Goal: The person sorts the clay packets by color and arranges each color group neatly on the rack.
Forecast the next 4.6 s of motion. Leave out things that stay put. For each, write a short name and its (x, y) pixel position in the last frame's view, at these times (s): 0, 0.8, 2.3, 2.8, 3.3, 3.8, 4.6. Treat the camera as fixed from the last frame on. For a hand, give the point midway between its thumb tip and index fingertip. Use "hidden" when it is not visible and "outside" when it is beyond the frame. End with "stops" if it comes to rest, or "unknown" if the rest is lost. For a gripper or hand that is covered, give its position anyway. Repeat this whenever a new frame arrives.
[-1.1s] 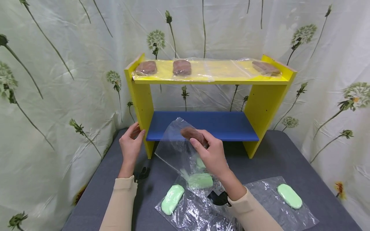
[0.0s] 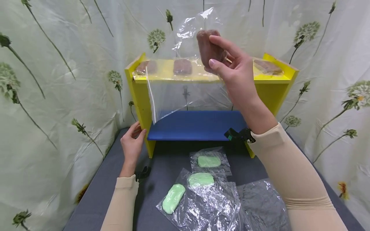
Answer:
brown clay in clear bag: (206, 51) (223, 61) (221, 64) (222, 64) stops
right hand: (208, 49) (221, 49) (214, 67) (219, 72) (225, 93) (236, 130) (273, 171)

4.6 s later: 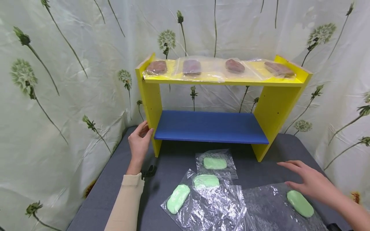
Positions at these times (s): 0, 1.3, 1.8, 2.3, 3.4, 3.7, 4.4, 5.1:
green clay in clear bag: (299, 203) (294, 200) (287, 194) (278, 173) (249, 128) (246, 125) (245, 127) (246, 124)
right hand: (282, 176) (287, 200) (281, 191) (274, 171) (250, 121) (247, 118) (246, 130) (245, 130)

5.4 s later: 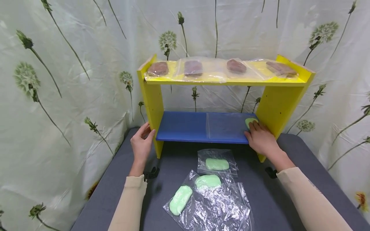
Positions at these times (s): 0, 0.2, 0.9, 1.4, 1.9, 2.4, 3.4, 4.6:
left hand: (151, 126) (151, 126) (151, 126) (151, 126) (151, 125) (147, 123) (184, 174) (184, 194)
right hand: (248, 129) (248, 129) (252, 131) (262, 133) (279, 130) (272, 137) (275, 133) (253, 142)

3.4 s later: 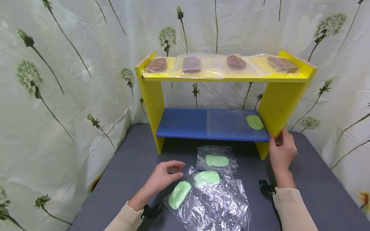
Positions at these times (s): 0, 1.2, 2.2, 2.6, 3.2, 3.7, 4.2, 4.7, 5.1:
green clay in clear bag: (180, 195) (182, 194) (182, 163) (188, 140) (176, 117) (174, 121) (170, 119) (167, 118) (166, 121)
left hand: (182, 171) (182, 190) (180, 161) (185, 138) (172, 112) (176, 125) (173, 128) (170, 127) (181, 135)
right hand: (276, 130) (254, 140) (251, 144) stops

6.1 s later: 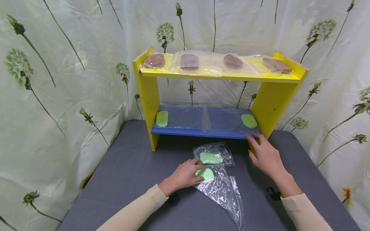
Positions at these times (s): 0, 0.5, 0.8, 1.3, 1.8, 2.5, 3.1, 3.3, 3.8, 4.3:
green clay in clear bag: (205, 175) (205, 178) (206, 180) (205, 181) (209, 184) (204, 149) (191, 114) (186, 111) (184, 116) (185, 118)
left hand: (204, 176) (203, 180) (203, 182) (200, 181) (205, 181) (200, 146) (185, 112) (179, 109) (179, 114) (186, 124)

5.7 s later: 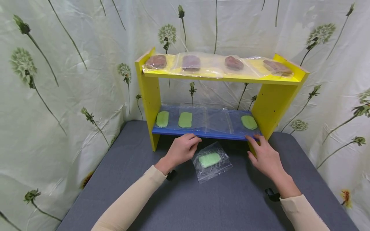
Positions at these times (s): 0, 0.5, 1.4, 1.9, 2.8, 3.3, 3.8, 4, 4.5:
green clay in clear bag: (210, 160) (210, 160) (216, 166) (215, 169) (212, 172) (214, 172) (211, 155) (202, 140) (186, 110)
left hand: (198, 143) (203, 152) (212, 163) (208, 171) (201, 164) (204, 167) (199, 152) (190, 138) (179, 109)

